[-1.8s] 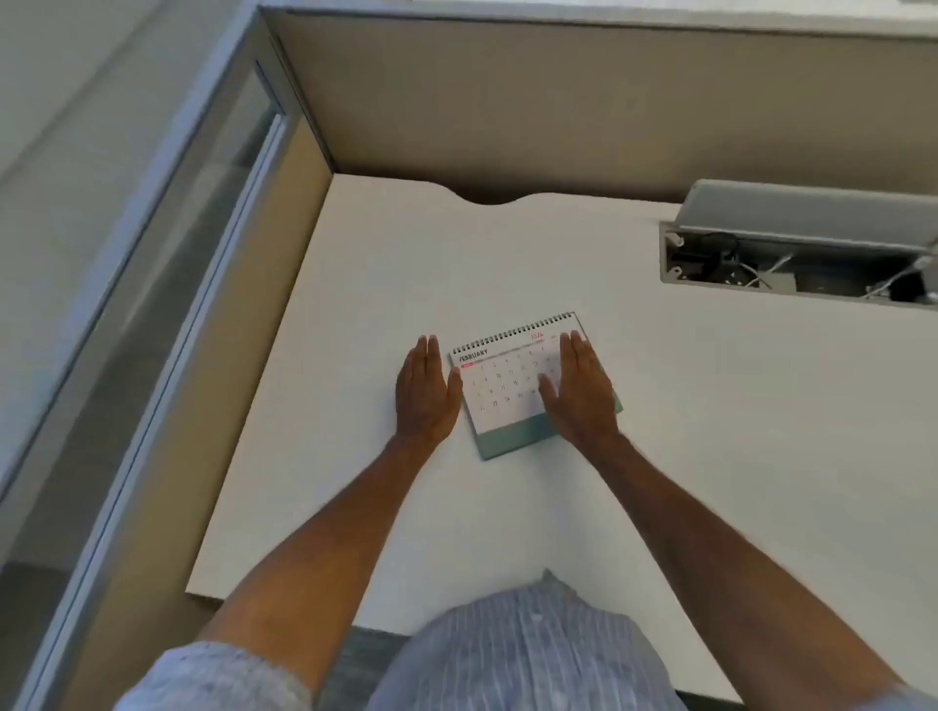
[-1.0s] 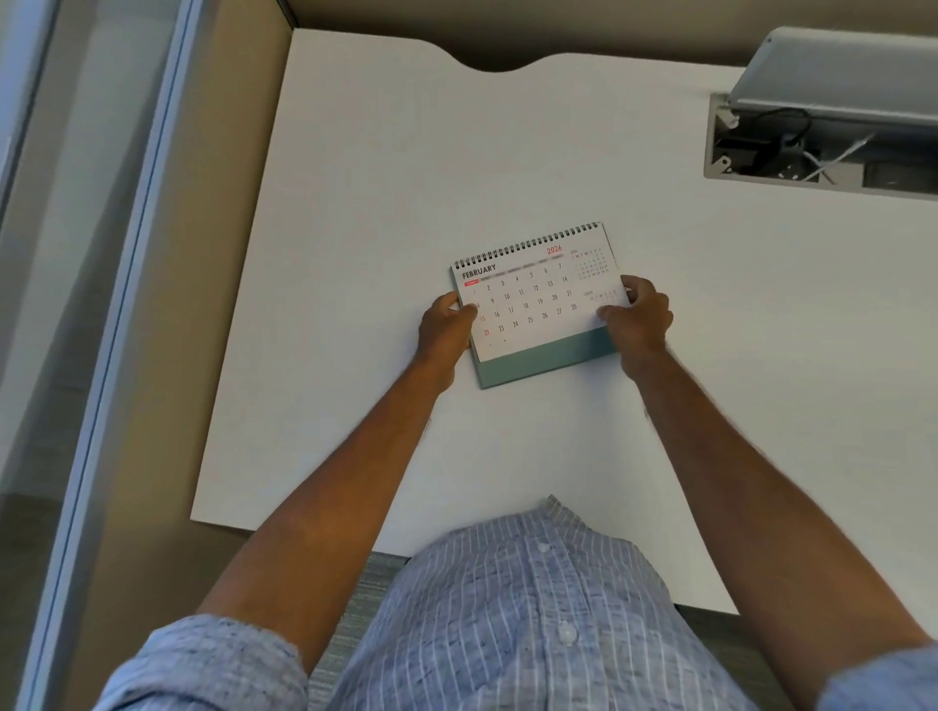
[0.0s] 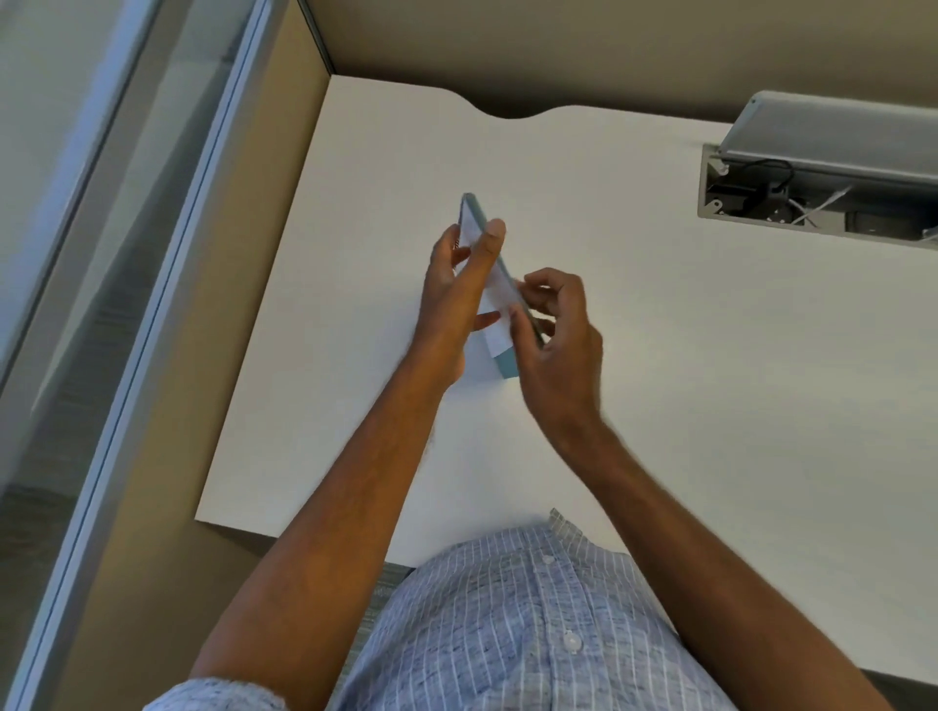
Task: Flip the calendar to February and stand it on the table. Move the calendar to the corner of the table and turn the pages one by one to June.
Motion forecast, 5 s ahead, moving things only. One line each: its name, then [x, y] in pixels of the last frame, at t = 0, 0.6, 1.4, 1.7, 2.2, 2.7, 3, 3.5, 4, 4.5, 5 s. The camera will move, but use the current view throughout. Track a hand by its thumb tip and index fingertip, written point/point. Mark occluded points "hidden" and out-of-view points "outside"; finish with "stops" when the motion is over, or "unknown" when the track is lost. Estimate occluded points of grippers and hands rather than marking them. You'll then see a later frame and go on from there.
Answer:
spiral-bound desk calendar: [498, 287] [493, 338] [476, 331] [470, 329] [424, 209] [375, 97] [375, 98] [375, 96] [378, 100] [378, 102] [368, 92]
left hand: [490, 232]/[468, 225] [420, 325]/[431, 306] [397, 315]/[383, 293] [391, 313]/[379, 289] [346, 204]/[305, 172] [282, 79]/[285, 75] [274, 76]/[294, 93] [273, 67]/[283, 71] [273, 66]/[280, 74] [274, 67]/[289, 66] [282, 74]/[286, 65]
right hand: [515, 309]/[531, 282] [551, 353]/[571, 331] [538, 349]/[551, 318] [545, 343]/[555, 310] [499, 208]/[507, 165] [454, 118]/[443, 58] [449, 124]/[448, 65] [452, 117]/[464, 94] [452, 111]/[467, 101] [452, 64]/[455, 74] outside

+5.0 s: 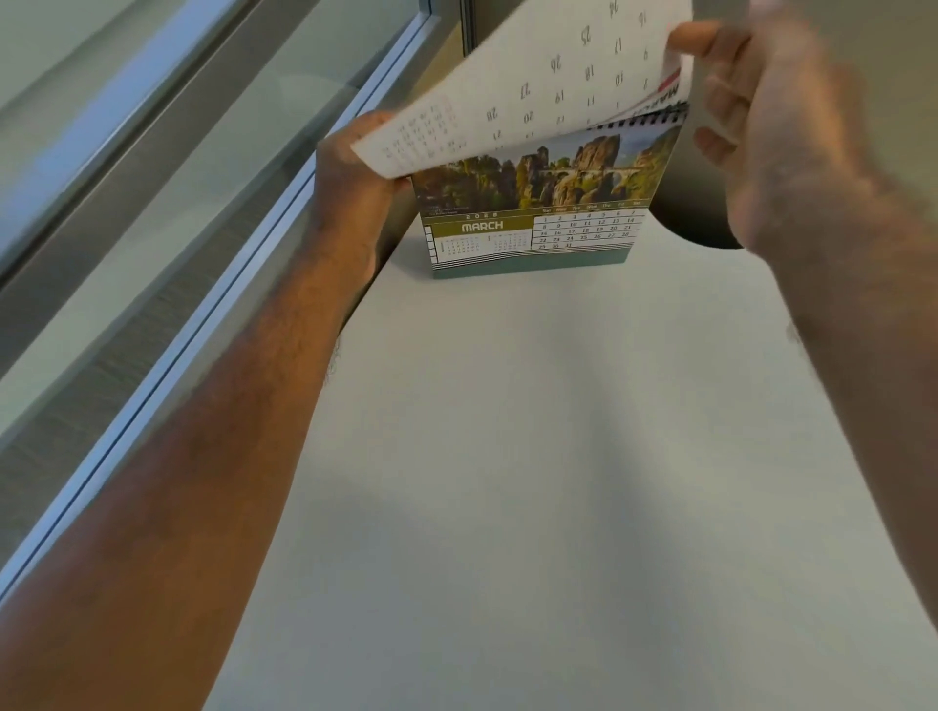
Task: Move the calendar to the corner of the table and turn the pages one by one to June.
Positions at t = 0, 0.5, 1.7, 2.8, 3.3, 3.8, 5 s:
left hand: [413, 137]/[422, 124] [410, 122]/[426, 139] [415, 120]/[425, 139] [407, 136]/[435, 136] [427, 129]/[427, 124] [424, 118]/[411, 108] [421, 116]/[431, 131]
right hand: [731, 26]/[670, 53] [651, 145]/[647, 83] [638, 236]/[674, 227] [752, 98]/[730, 48] outside/[743, 1] [661, 160]/[635, 100] [636, 230]/[670, 222]

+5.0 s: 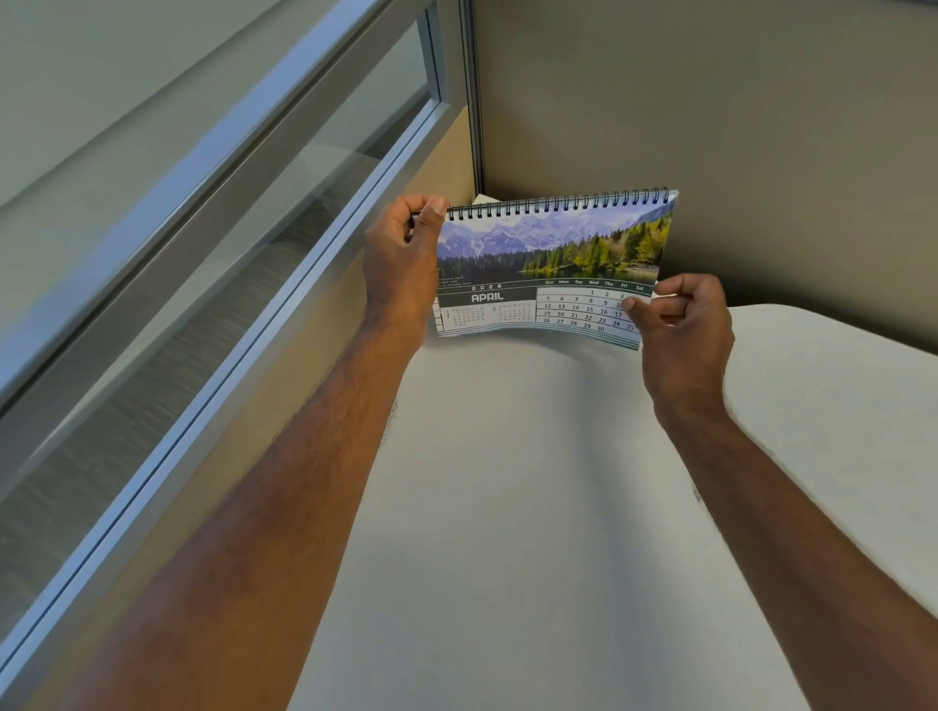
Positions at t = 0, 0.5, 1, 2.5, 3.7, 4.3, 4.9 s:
left hand: [430, 196]/[439, 207] [433, 201]/[446, 207] [406, 215]/[440, 209] [426, 192]/[438, 195] [431, 191]/[442, 205] [433, 199]/[456, 202] [412, 219]/[449, 201]
right hand: [633, 294]/[665, 287] [651, 289]/[654, 297] [721, 156]/[699, 170] [670, 210]/[657, 183] [633, 297]/[657, 290] [677, 283]/[694, 257] [752, 93]/[707, 93]

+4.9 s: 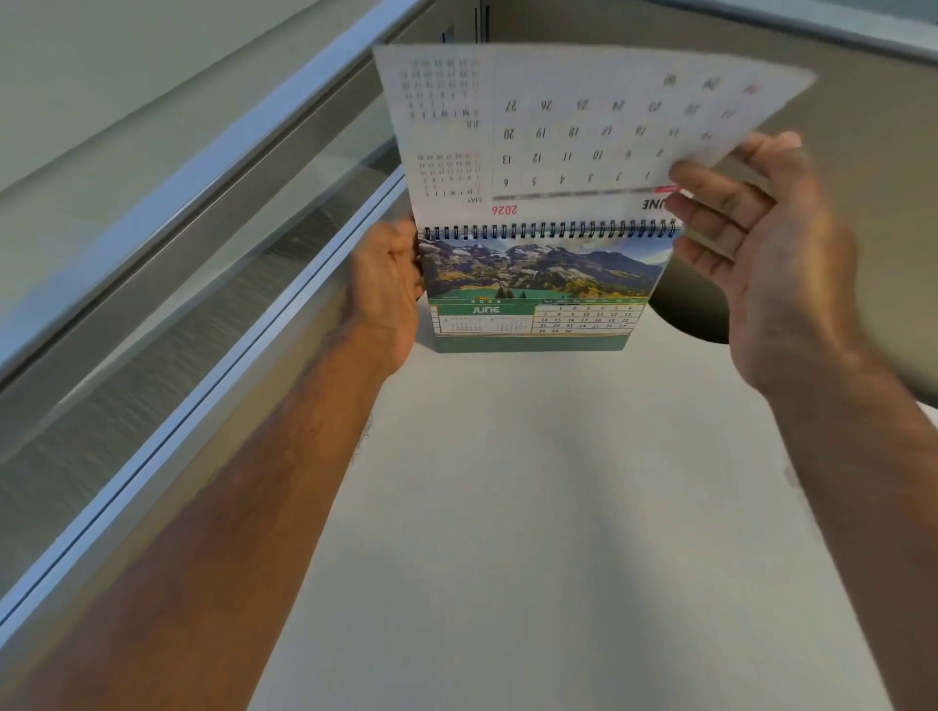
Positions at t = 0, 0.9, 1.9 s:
left hand: [415, 238]/[454, 223] [446, 212]/[454, 213] [462, 243]/[448, 232]
right hand: [765, 140]/[720, 136] [663, 247]/[624, 220] [667, 266]/[671, 209]

